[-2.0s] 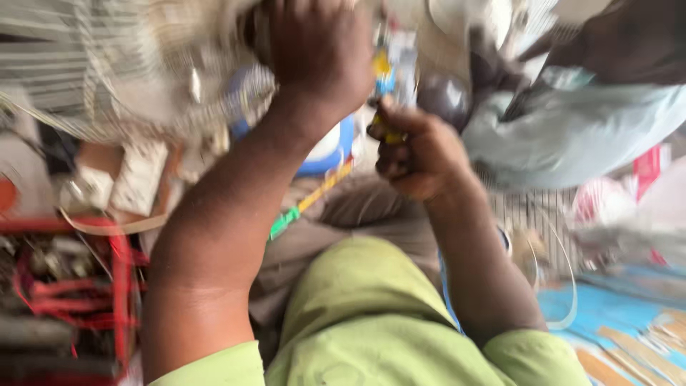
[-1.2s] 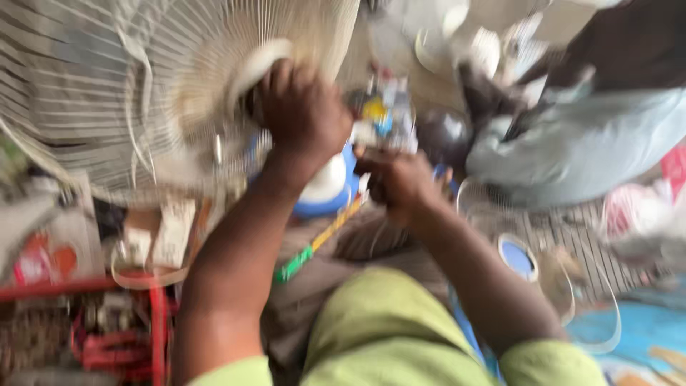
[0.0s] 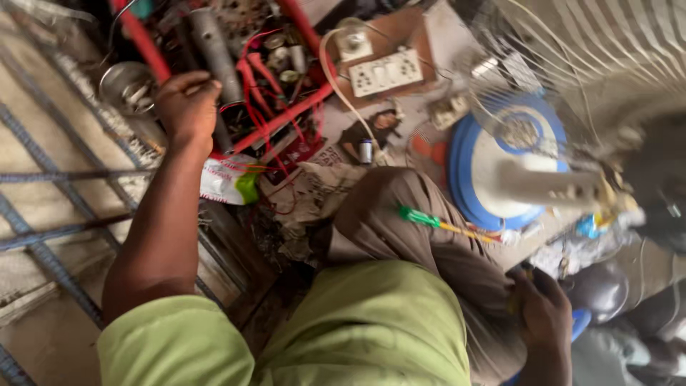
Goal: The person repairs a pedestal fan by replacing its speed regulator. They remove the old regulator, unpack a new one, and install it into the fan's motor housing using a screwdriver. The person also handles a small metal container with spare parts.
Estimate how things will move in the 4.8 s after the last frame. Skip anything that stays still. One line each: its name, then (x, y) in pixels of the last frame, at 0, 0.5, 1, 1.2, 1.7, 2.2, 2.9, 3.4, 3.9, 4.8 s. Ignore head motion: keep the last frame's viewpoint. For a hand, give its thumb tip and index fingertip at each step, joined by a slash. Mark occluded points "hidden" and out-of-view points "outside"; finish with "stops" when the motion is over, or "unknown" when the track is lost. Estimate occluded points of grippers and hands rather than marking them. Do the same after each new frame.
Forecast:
yellow-handled screwdriver: (514, 305) (517, 296) (518, 295) (516, 295) (516, 293) (517, 295) (515, 288) (509, 285) (509, 287) (522, 291)
dark metal-handled hammer: (204, 91) (204, 91) (204, 91) (204, 91) (199, 81) (184, 69) (141, 95) (280, 156) (253, 242) (255, 234)
thin red wire: (249, 91) (255, 75) (202, 103) (198, 96) (192, 81) (246, 131) stops
left hand: (226, 75)/(217, 65) (295, 94)/(261, 96) (208, 90)/(203, 93) (199, 74)/(207, 93) (194, 88)/(208, 96) (190, 67)/(199, 78) (62, 76)/(110, 94) (262, 111)/(269, 153) (231, 301)/(224, 289) (276, 56)/(197, 57)
right hand: (518, 264)/(517, 255) (524, 255)/(523, 252) (527, 253)/(527, 252) (526, 252)/(524, 249) (523, 253)/(524, 250) (526, 258)/(526, 256) (527, 256)/(530, 251) (524, 255)/(521, 250) (527, 259)/(520, 257) (540, 250)/(535, 249)

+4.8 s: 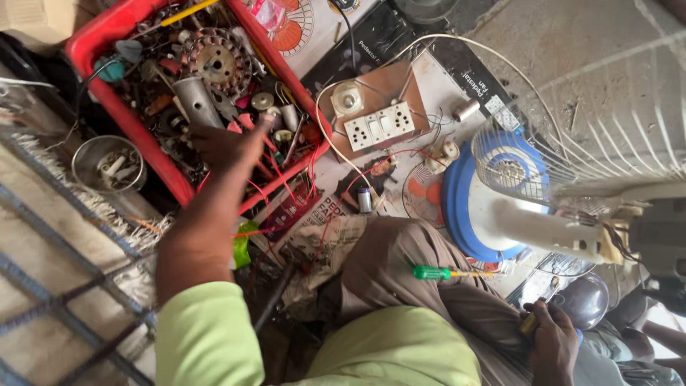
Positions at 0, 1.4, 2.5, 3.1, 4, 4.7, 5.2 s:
steel cup of spare parts: (108, 165) (108, 165) (91, 155) (135, 188) (132, 200) (114, 185) (371, 177)
silver metal pipe: (199, 107) (130, 110) stops
left hand: (265, 112)/(179, 120) (257, 136)/(255, 122) (98, 145)/(87, 177) (123, 170)/(121, 196) (143, 197)/(138, 209) (119, 164)/(107, 171) (330, 191)/(348, 162)
right hand: (540, 283)/(534, 279) (534, 271)/(532, 274) (523, 259)/(517, 269) (535, 276)/(533, 276) (531, 288)/(532, 283) (502, 263)/(508, 254) (461, 273)/(459, 260)

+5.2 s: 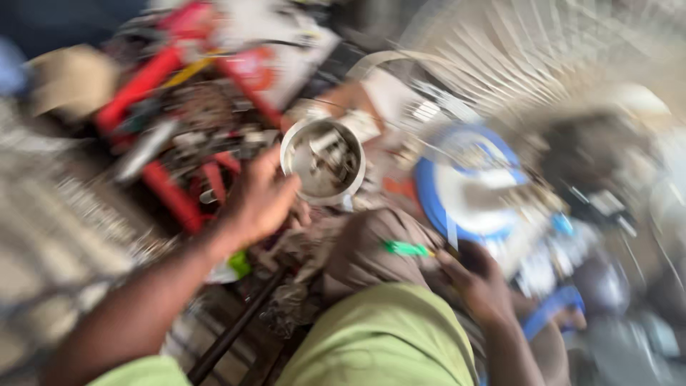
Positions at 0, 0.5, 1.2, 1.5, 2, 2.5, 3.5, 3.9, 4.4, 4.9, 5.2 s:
steel cup of spare parts: (323, 161) (449, 291) (439, 249) (439, 249) (443, 257) (445, 262) (444, 257) (443, 252) (440, 247) (439, 245) (445, 246)
yellow-handled screwdriver: hidden hidden (498, 299) (487, 286) (497, 279) (485, 273) (491, 300) (486, 290) (480, 290) (559, 320) (521, 296)
left hand: (294, 180)/(308, 156) (418, 309)/(439, 254) (416, 292)/(419, 231) (418, 293)/(422, 230) (418, 300)/(426, 235) (418, 302)/(427, 238) (419, 301)/(427, 238) (418, 295)/(424, 234) (415, 293)/(423, 226) (415, 291)/(420, 229) (423, 294)/(425, 234)
right hand: (444, 256)/(445, 246) (483, 303)/(474, 270) (508, 319)/(528, 299) (485, 303)/(504, 290) (490, 294)/(510, 284) (478, 293)/(495, 283) (485, 311)/(497, 324) (481, 308)/(499, 294) (482, 313)/(497, 296) (532, 316)/(530, 295) (437, 264)/(457, 252)

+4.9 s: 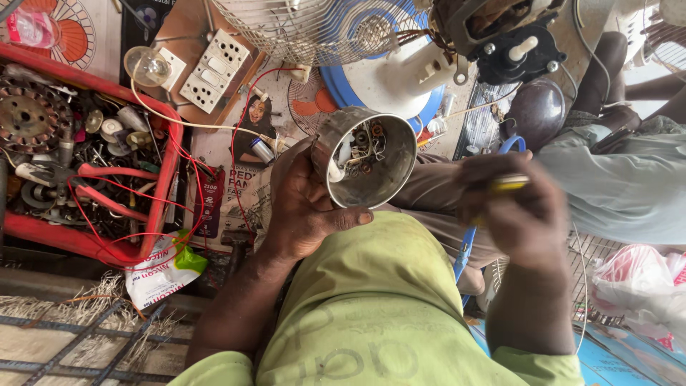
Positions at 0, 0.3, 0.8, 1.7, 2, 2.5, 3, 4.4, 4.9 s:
steel cup of spare parts: (367, 159) (374, 155) (378, 157) (378, 157) (378, 155) (373, 158) (376, 158) (277, 159) (76, 232)
yellow-handled screwdriver: (506, 184) (465, 173) (416, 159) (436, 187) (436, 185) (449, 189) (453, 185) (516, 193) (434, 199)
small brown washer: hidden hidden hidden (391, 167) (397, 169) (409, 167) (411, 172) hidden hidden
left hand: (363, 217)/(343, 148) (373, 213)/(351, 149) (380, 209)/(362, 146) (374, 211)/(358, 151) (374, 211)/(359, 154) (367, 212)/(354, 146) (368, 213)/(353, 148) (284, 199)/(266, 147) (99, 239)/(86, 213)
right hand: (479, 192)/(472, 171) (376, 175)/(391, 153) (393, 176)/(395, 153) (405, 181)/(399, 160) (405, 176)/(403, 157) (417, 174)/(414, 159) (421, 179)/(416, 166) (513, 158)/(519, 149) (416, 161)/(410, 148)

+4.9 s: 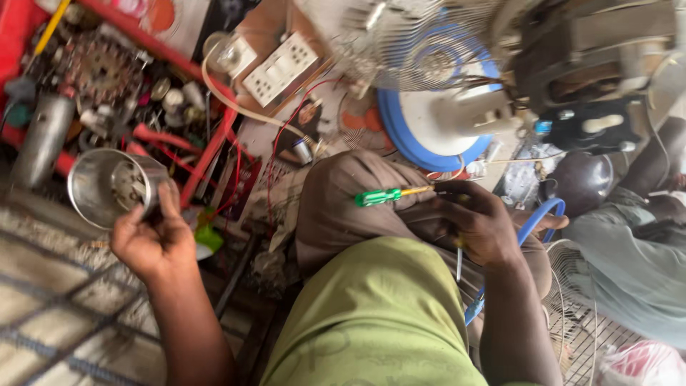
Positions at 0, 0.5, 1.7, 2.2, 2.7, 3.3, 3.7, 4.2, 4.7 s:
steel cup of spare parts: (116, 189) (106, 225) (93, 221) (83, 211) (193, 149) (383, 160) (468, 174) (465, 177) (460, 181)
yellow-handled screwdriver: (459, 244) (507, 253) (498, 253) (501, 251) (420, 197) (435, 203) (505, 230) (504, 230) (499, 238)
thin red wire: (209, 193) (209, 193) (209, 193) (209, 193) (209, 193) (209, 193) (209, 193) (134, 167) (185, 178)
left hand: (134, 201)/(129, 173) (117, 217)/(112, 205) (111, 217)/(109, 214) (102, 212)/(102, 210) (217, 166)/(222, 171) (284, 157)/(287, 150) (128, 163)/(115, 175) (154, 168)/(108, 166) (102, 156)/(46, 168)
right hand: (450, 203)/(447, 188) (501, 208)/(499, 198) (485, 228)/(479, 205) (497, 235)/(483, 212) (392, 175)/(393, 163) (420, 166)/(424, 160) (504, 207)/(495, 190) (495, 202)/(495, 182) (489, 213)/(482, 191)

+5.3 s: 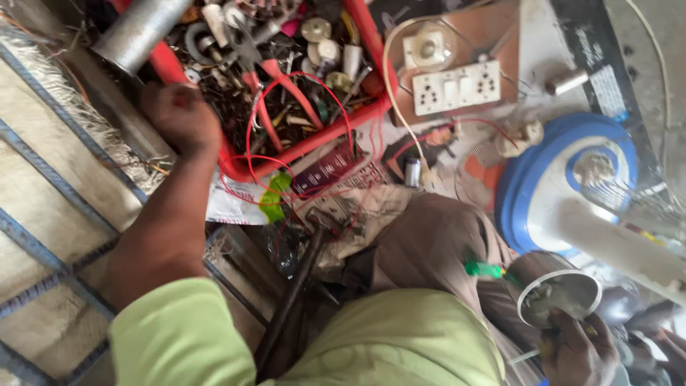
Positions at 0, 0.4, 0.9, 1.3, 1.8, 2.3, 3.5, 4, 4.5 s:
steel cup of spare parts: (553, 292) (529, 271) (448, 290) (455, 300) (455, 300) (455, 300) (454, 276) (457, 275) (451, 269)
yellow-handled screwdriver: (548, 347) (528, 324) (483, 284) (505, 283) (505, 275) (507, 320) (483, 295) (484, 292) (479, 284)
left hand: (181, 63)/(186, 64) (293, 116)/(286, 103) (475, 242)/(487, 231) (480, 259)/(489, 252) (483, 257)/(483, 254) (433, 265)/(468, 257) (417, 275)/(421, 270) (446, 260)/(440, 257) (429, 258)/(429, 258)
right hand: (550, 328)/(554, 309) (540, 289)/(544, 281) (463, 288)/(459, 267) (480, 270)/(486, 255) (475, 258)/(480, 252) (508, 283)/(509, 280) (463, 288)/(467, 262) (464, 285)/(468, 258) (459, 278)/(461, 254)

